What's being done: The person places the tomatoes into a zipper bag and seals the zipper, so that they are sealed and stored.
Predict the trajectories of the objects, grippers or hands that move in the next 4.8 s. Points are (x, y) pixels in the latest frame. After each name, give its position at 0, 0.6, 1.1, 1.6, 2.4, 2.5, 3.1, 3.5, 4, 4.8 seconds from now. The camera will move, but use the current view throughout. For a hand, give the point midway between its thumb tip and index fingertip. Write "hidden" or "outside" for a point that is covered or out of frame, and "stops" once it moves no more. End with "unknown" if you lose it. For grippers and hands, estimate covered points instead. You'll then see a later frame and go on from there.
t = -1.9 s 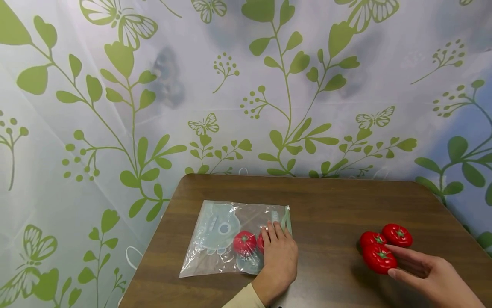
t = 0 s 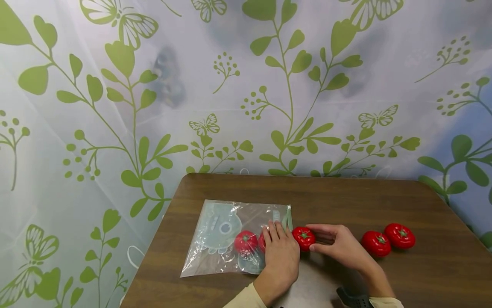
red tomato: (303, 239) (296, 240) hidden hidden (264, 244) stops
right hand: (312, 238) (301, 241) (294, 241) (297, 243) (291, 242) (292, 243) (322, 243) (342, 242) (379, 247) (428, 249)

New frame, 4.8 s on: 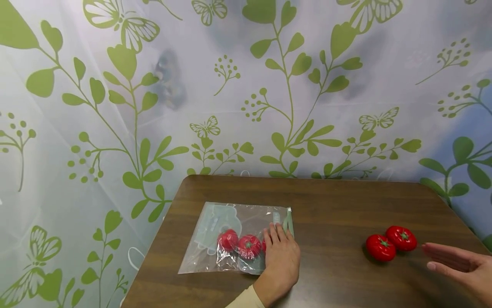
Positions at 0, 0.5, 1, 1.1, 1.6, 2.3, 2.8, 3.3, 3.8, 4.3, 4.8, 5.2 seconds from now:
red tomato: (401, 239) (401, 239) (401, 239) (401, 239) (400, 238) (400, 236) (415, 235) (409, 236) (383, 237) (350, 230) (323, 228) (308, 229)
right hand: (430, 252) (438, 244) (424, 241) (421, 240) (414, 237) (413, 236) (429, 235) (422, 235) (395, 238) (361, 232) (331, 228) (315, 229)

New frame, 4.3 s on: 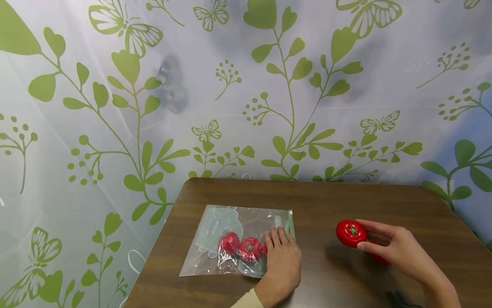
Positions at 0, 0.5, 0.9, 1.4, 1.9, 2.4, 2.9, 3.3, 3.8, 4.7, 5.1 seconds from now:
red tomato: (351, 233) (324, 231) (309, 232) (298, 231) (296, 233) (289, 232) (280, 233) (269, 236) stops
right hand: (362, 235) (332, 231) (316, 232) (305, 231) (301, 234) (297, 233) (295, 234) (288, 239) (300, 236) (351, 240) (378, 248)

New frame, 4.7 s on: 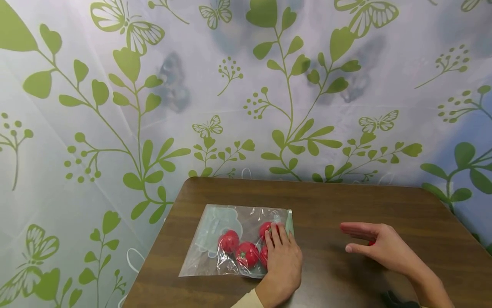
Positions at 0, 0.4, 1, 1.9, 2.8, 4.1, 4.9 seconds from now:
red tomato: (374, 245) (374, 245) (374, 245) (383, 253) (380, 252) (308, 240) (293, 235)
right hand: (348, 237) (375, 245) (404, 252) (400, 253) (392, 250) (318, 240) (300, 238)

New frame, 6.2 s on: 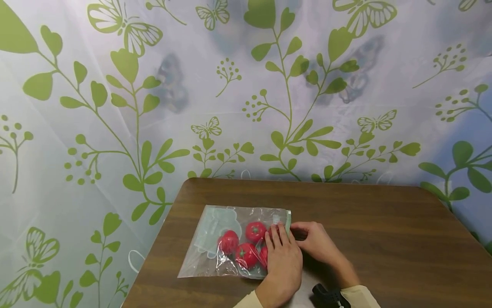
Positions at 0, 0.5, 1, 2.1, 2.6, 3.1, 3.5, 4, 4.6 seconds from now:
clear zipper bag: (238, 242) (237, 242) (238, 242) (246, 244) (246, 244) (247, 243) (251, 245) (260, 257) (277, 251)
red tomato: (264, 256) (264, 256) (264, 256) (264, 256) (264, 256) (264, 256) (278, 253) (278, 252) (281, 257)
red tomato: (256, 232) (256, 232) (256, 232) (256, 232) (256, 232) (256, 232) (265, 228) (264, 235) (271, 235)
red tomato: hidden hidden (276, 234) (276, 234) (276, 234) (276, 234) (278, 232) (281, 232) (292, 239)
red tomato: (228, 241) (228, 241) (228, 241) (228, 241) hidden hidden hidden (241, 256) (256, 256)
red tomato: (246, 255) (246, 255) (246, 255) (246, 255) (246, 255) (246, 255) (248, 258) (255, 269) (272, 284)
left hand: (297, 246) (295, 242) (304, 247) (280, 210) (284, 211) (284, 212) (282, 208) (278, 201) (274, 191)
right hand: (292, 236) (292, 234) (308, 240) unknown

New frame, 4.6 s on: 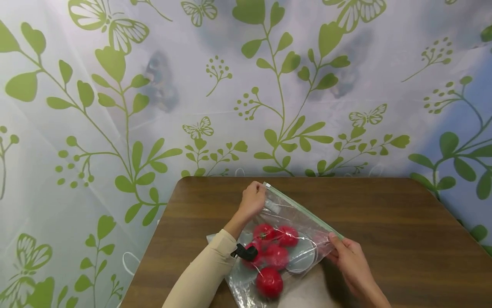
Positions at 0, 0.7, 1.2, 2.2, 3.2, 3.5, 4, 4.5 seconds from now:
red tomato: (276, 257) (286, 260) stops
red tomato: (288, 236) (296, 240) (297, 243) (297, 242) (296, 241) (295, 241) (296, 240) (301, 243)
red tomato: (252, 254) (261, 256) stops
red tomato: (269, 281) (278, 285) stops
left hand: (268, 189) (275, 191) (278, 193) (279, 192) (275, 189) (272, 188) stops
right hand: (331, 237) (316, 201) (281, 191) (294, 204) (327, 234) (337, 241) (342, 245) (342, 233)

